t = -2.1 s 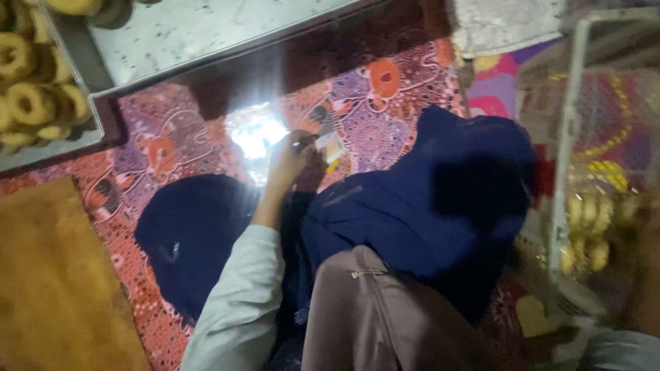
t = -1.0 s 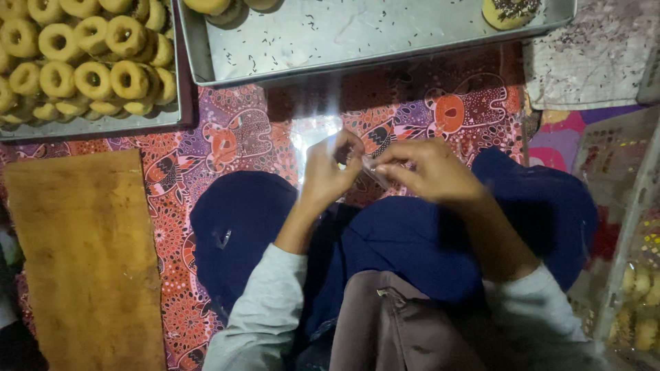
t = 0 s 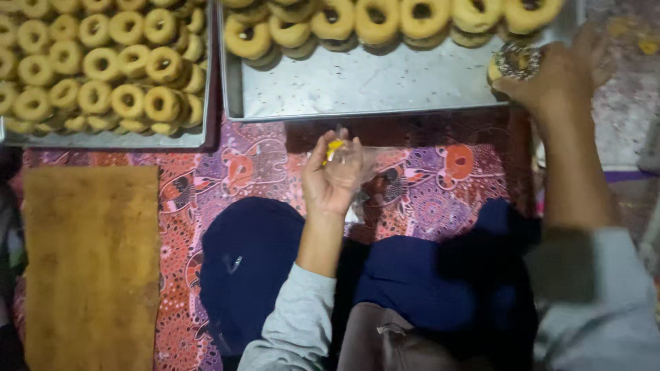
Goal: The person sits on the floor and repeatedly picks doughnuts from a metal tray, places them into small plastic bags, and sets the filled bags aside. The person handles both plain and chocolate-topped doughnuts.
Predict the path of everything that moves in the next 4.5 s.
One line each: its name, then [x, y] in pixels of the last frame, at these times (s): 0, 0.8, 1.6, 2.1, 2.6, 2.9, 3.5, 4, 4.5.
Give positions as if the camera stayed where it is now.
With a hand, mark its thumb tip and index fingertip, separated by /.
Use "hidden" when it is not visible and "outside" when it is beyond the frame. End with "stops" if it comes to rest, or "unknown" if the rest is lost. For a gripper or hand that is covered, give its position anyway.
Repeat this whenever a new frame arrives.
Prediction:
chocolate sprinkle doughnut: [514, 66] [307, 195] [232, 281] [259, 264] [225, 228] [271, 214] hidden hidden [384, 191]
chocolate sprinkle doughnut: [377, 18] [377, 18] hidden hidden hidden hidden hidden hidden [361, 19]
clear plastic bag with yellow label: [345, 160] [308, 182] [245, 266] [264, 249] [231, 225] [274, 216] hidden hidden [383, 190]
clear plastic bag with yellow label: hidden hidden hidden hidden hidden hidden [333, 168] [344, 157] [282, 140]
left hand: [321, 139]/[329, 134] [348, 224]/[311, 188] [235, 253]/[239, 243] [221, 254]/[227, 240] [204, 243]/[210, 247] [266, 234]/[265, 236] [335, 158]/[332, 155] [340, 167]/[335, 158] [235, 130]/[239, 124]
right hand: [491, 91]/[544, 54] [328, 193]/[318, 155] [244, 227]/[232, 213] [278, 233]/[264, 232] [261, 209]/[257, 213] [309, 209]/[309, 204] [349, 143]/[357, 127] [345, 171]/[340, 146] [343, 45]/outside

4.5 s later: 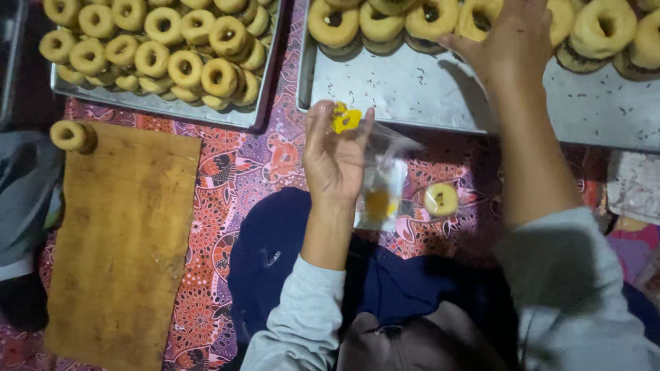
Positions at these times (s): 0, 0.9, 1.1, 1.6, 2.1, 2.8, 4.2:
chocolate sprinkle doughnut: [482, 20] [368, 182] [317, 235] [272, 276] [281, 301] hidden [436, 198]
clear plastic bag with yellow label: [366, 136] [372, 188] [321, 231] [277, 261] [284, 290] hidden [431, 198]
left hand: [322, 116]/[326, 110] [385, 228]/[355, 174] [364, 269]/[357, 244] [269, 238]/[261, 225] [286, 249]/[288, 237] [291, 265]/[294, 252] [393, 191]/[391, 180]
right hand: [453, 45]/outside [380, 191]/[396, 152] [360, 233]/[352, 201] [300, 258]/[303, 233] [297, 271]/[283, 258] [309, 250]/[300, 230] [442, 188]/[446, 174]

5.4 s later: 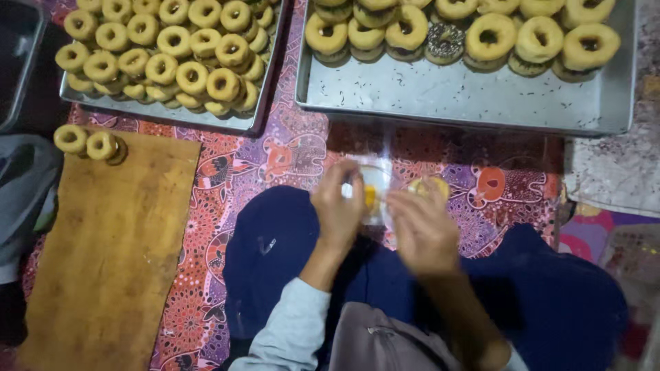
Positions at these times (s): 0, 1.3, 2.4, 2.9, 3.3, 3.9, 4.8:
chocolate sprinkle doughnut: [491, 37] [341, 190] [285, 264] [273, 266] [263, 268] [280, 249] [386, 207]
clear plastic bag with yellow label: [371, 196] [328, 183] [266, 268] [258, 265] [253, 263] [267, 241] [382, 208]
left hand: [362, 174]/[360, 167] [290, 164]/[318, 135] [256, 264]/[260, 253] [255, 262]/[257, 250] [240, 271]/[229, 256] [234, 249]/[242, 241] [350, 221]/[346, 215]
right hand: [392, 192]/[392, 170] [351, 208]/[361, 165] [273, 244]/[262, 227] [271, 250]/[258, 234] [289, 261]/[282, 243] [277, 216]/[276, 221] [389, 204]/[383, 197]

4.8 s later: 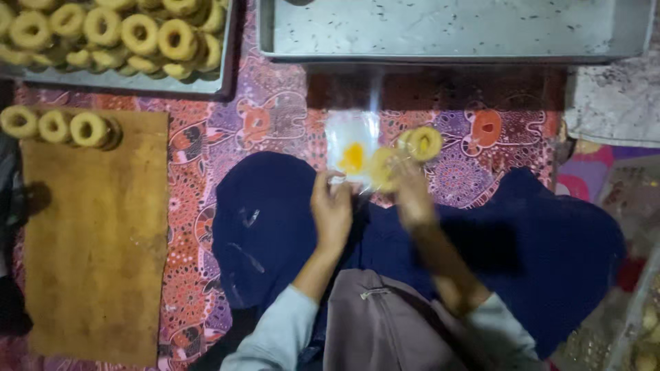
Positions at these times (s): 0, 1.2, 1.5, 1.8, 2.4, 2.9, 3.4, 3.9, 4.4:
chocolate sprinkle doughnut: [408, 143] [425, 164] [439, 176] [473, 193] hidden hidden hidden hidden hidden
chocolate sprinkle doughnut: [425, 143] [451, 166] [463, 189] [542, 229] hidden hidden hidden hidden hidden
chocolate sprinkle doughnut: [385, 170] [470, 168] [477, 199] [560, 245] hidden hidden hidden hidden hidden
chocolate sprinkle doughnut: outside outside outside outside outside outside outside outside [426, 31]
clear plastic bag with yellow label: [406, 144] [422, 167] [435, 178] [471, 195] hidden hidden hidden hidden hidden
clear plastic bag with yellow label: [425, 144] [449, 170] [460, 191] [533, 230] hidden hidden hidden hidden hidden
clear plastic bag with yellow label: [383, 171] [469, 170] [481, 198] [560, 245] hidden hidden hidden hidden hidden
clear plastic bag with yellow label: hidden hidden hidden hidden [371, 148] [358, 157] [361, 152] [340, 147] [307, 137]
left hand: [350, 187]/[346, 181] [417, 147]/[426, 137] [458, 172]/[457, 151] [466, 171]/[480, 166] [378, 142]/[372, 127] [351, 140]/[351, 138] [350, 137]/[341, 107] [321, 132]/[301, 109] [255, 127]/[281, 114]
right hand: [390, 167]/[383, 159] [475, 174]/[476, 149] [465, 210]/[479, 179] [503, 239]/[511, 221] [559, 241]/[574, 223] [556, 204]/[585, 185] [383, 152]/[379, 132] [362, 159]/[353, 145] [411, 67]/[439, 23]

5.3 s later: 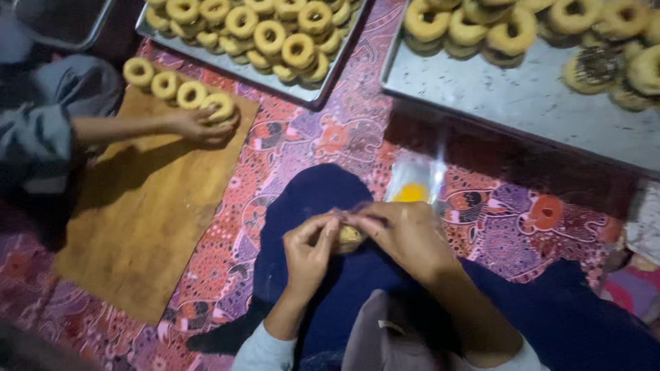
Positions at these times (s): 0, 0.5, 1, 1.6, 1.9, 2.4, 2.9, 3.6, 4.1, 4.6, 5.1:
chocolate sprinkle doughnut: [349, 237] [341, 230] [340, 228] [338, 226] [337, 225] [334, 238] [412, 205] hidden hidden [477, 210] [477, 210]
chocolate sprinkle doughnut: [592, 69] [592, 69] [592, 69] [592, 69] [592, 69] [592, 69] [592, 69] [592, 69] [592, 69] [576, 94] [430, 213]
clear plastic bag with yellow label: [348, 230] [336, 223] [338, 219] [341, 214] [342, 211] [335, 223] [413, 203] hidden hidden [477, 210] [477, 210]
clear plastic bag with yellow label: hidden hidden hidden hidden hidden hidden hidden [416, 173] [448, 169] [396, 173] [417, 184]
left hand: [337, 219]/[341, 213] [333, 218]/[337, 210] [337, 215]/[340, 204] [338, 214]/[341, 205] [327, 214]/[332, 202] [309, 219]/[316, 216] [400, 203]/[396, 198] [417, 168]/[414, 150] [435, 196]/[429, 169] [375, 148]/[378, 143] [367, 136]/[375, 132]
right hand: [363, 223]/[365, 213] [344, 215]/[330, 195] [349, 220]/[340, 194] [351, 217]/[345, 191] [365, 228]/[369, 190] [351, 208]/[345, 210] [425, 199]/[426, 190] [431, 164]/[429, 160] [437, 198]/[446, 168] [547, 111]/[614, 76] [435, 229]/[453, 193]

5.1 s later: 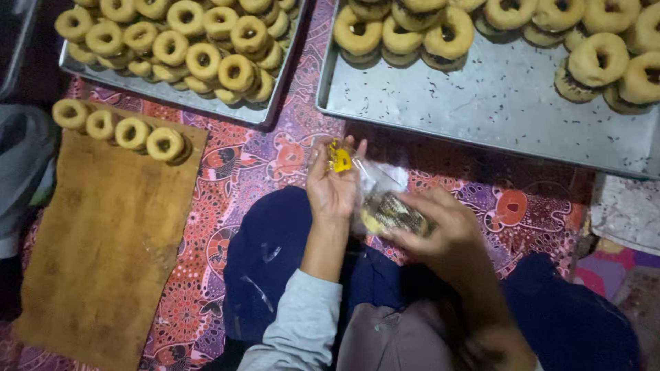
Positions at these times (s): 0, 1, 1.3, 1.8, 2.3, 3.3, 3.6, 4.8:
chocolate sprinkle doughnut: [392, 214] [333, 229] [315, 243] [313, 256] [314, 251] [305, 190] [345, 202] hidden
clear plastic bag with yellow label: [371, 189] [336, 223] [315, 232] [315, 239] [314, 243] [305, 192] [345, 203] hidden
left hand: [318, 145]/[326, 140] [327, 217]/[334, 212] [297, 206]/[311, 211] [300, 208]/[311, 208] [300, 209]/[307, 204] [288, 221]/[294, 226] [333, 215]/[331, 216] [383, 155]/[379, 133]
right hand: [392, 234]/[404, 196] [353, 217]/[351, 205] [335, 219]/[333, 218] [341, 210]/[337, 202] [319, 225]/[311, 210] [347, 205]/[344, 207] [369, 200]/[376, 189] [413, 174]/[417, 153]

